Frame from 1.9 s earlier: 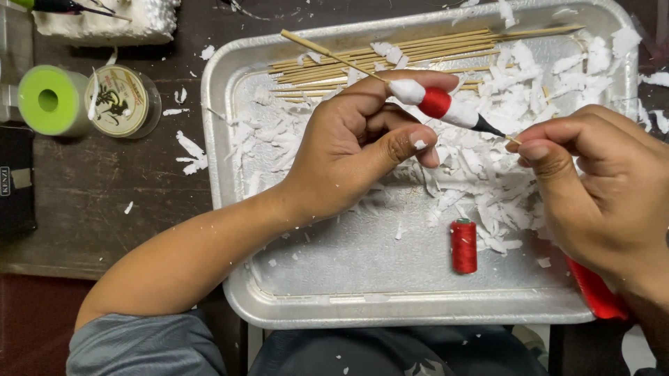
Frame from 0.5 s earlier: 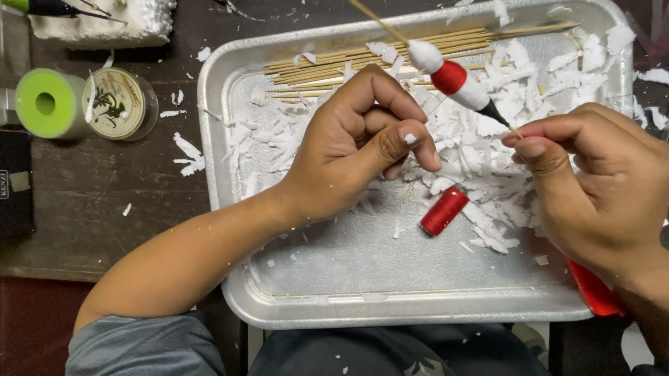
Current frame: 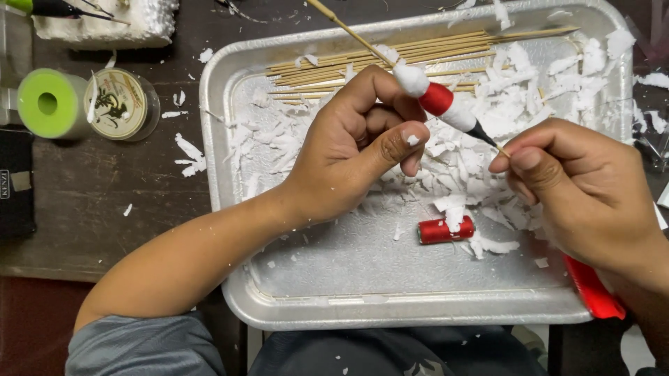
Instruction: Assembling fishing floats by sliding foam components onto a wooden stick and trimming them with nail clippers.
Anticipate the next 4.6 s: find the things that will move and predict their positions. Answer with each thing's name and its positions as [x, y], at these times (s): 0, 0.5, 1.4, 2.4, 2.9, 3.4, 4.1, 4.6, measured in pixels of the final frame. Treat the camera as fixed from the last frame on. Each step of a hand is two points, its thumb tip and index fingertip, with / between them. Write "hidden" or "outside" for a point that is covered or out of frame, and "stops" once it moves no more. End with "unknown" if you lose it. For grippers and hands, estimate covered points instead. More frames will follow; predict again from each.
red, white and black foam fishing float on a stick: [436, 99] [426, 110] [417, 112] [435, 94] [439, 93] [429, 97] [427, 90] [429, 88]
left hand: [418, 131]/[416, 110] [422, 132]/[431, 101] [424, 133]/[434, 105] [421, 132]/[420, 116] [424, 135]/[426, 136] [422, 131]/[426, 124] [425, 134]/[425, 132] [425, 134]/[438, 123]
right hand: [517, 149]/[496, 164] [500, 167]/[487, 164] [500, 155]/[506, 146] [503, 145]/[506, 148] [506, 145]/[507, 149] [507, 148]/[499, 154] [507, 144]/[502, 148] [509, 142]/[507, 144]

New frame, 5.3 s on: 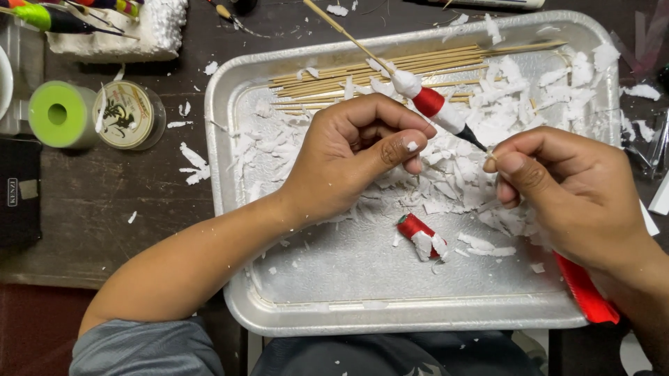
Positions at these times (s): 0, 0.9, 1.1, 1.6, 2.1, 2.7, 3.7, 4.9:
red, white and black foam fishing float on a stick: [428, 101] [421, 115] [418, 117] [420, 108] [428, 101] [428, 105] stops
left hand: [420, 142]/[424, 135] [418, 138]/[415, 114] [419, 140]/[419, 119] [415, 138]/[407, 108] [418, 138]/[417, 139] stops
right hand: [502, 160]/[490, 166] [491, 172]/[478, 189] [488, 175]/[475, 186] [490, 154]/[501, 158] [491, 153]/[501, 155] [490, 157]/[497, 157] [488, 172]/[487, 166] [489, 173]/[484, 178]

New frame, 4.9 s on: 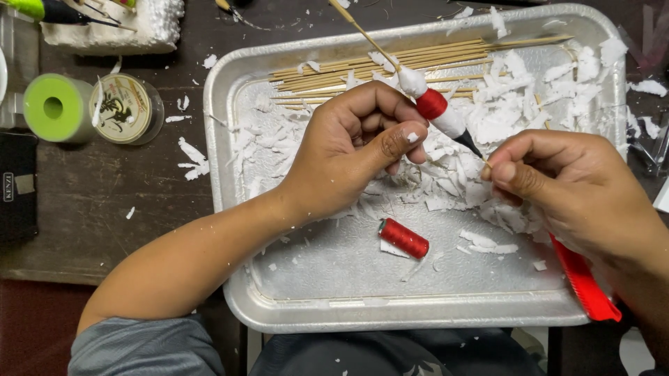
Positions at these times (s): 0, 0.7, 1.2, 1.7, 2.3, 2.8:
red, white and black foam fishing float on a stick: [431, 104] [431, 105] [430, 108] [421, 108] [424, 115] [429, 125]
left hand: [420, 132]/[416, 133] [420, 136]/[416, 135] [421, 135]/[417, 133] [421, 132]/[429, 118] [427, 140]/[423, 125] [433, 148]/[419, 139]
right hand: [492, 168]/[487, 174] [494, 166]/[488, 175] [493, 172]/[488, 181] [505, 158]/[478, 177] [466, 183]/[492, 155] [468, 170]/[476, 169]

